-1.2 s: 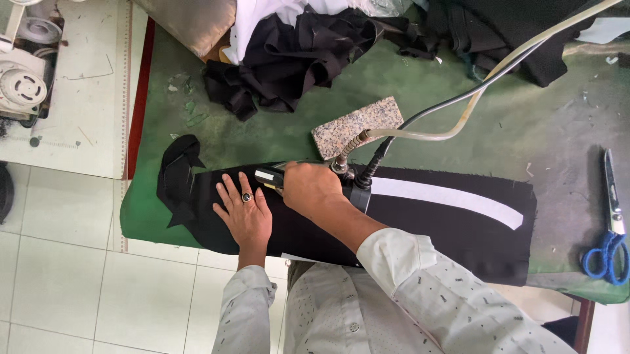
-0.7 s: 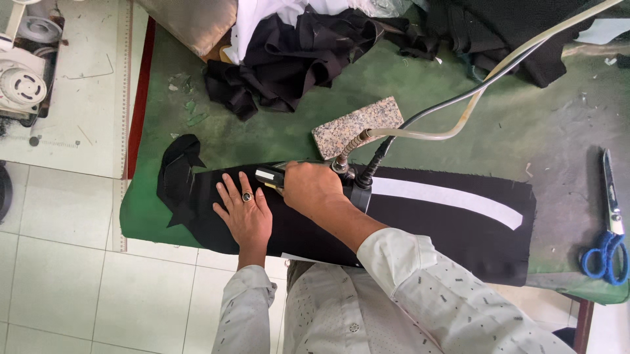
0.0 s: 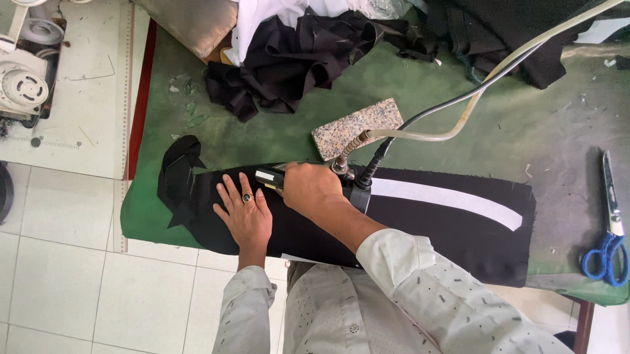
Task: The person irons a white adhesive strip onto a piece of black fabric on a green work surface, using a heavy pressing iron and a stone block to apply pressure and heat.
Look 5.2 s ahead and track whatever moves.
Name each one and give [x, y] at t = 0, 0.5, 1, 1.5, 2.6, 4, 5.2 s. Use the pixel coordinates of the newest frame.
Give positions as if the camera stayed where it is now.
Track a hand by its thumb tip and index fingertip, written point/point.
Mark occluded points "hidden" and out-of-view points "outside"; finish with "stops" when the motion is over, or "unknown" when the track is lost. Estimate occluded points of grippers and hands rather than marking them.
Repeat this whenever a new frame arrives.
steam pressing iron: [317, 186] [318, 186] [317, 186] [316, 187] [317, 185] [317, 185] [482, 221]
left hand: [259, 192]/[241, 174] [259, 192]/[241, 175] [259, 192]/[241, 174] [258, 192]/[241, 175] [258, 192]/[241, 174] [259, 191]/[242, 174] [376, 144]/[377, 102]
right hand: [293, 178]/[299, 181] [288, 177]/[298, 181] [293, 178]/[299, 181] [294, 178]/[298, 181] [294, 181]/[299, 183] [298, 180]/[299, 183] [465, 202]/[479, 190]

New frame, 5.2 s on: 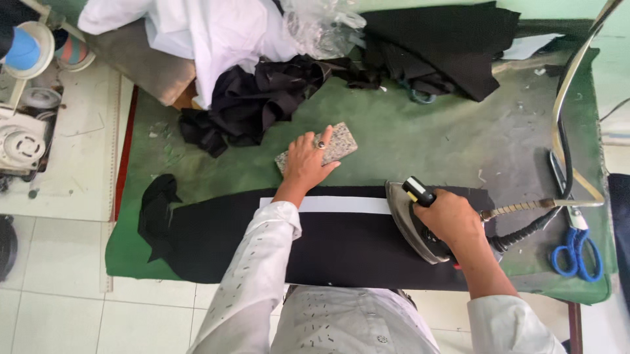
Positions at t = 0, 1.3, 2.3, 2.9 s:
steam pressing iron: [436, 225] [354, 225] [278, 215] [271, 208]
speckled stone block: [317, 150] [217, 168] [212, 159] [212, 159]
left hand: [337, 165]/[330, 127] [241, 173]/[226, 144] [233, 222]/[214, 206] [233, 222]/[216, 206]
right hand: [416, 208]/[432, 197] [326, 231]/[334, 217] [254, 217]/[264, 216] [244, 211]/[256, 211]

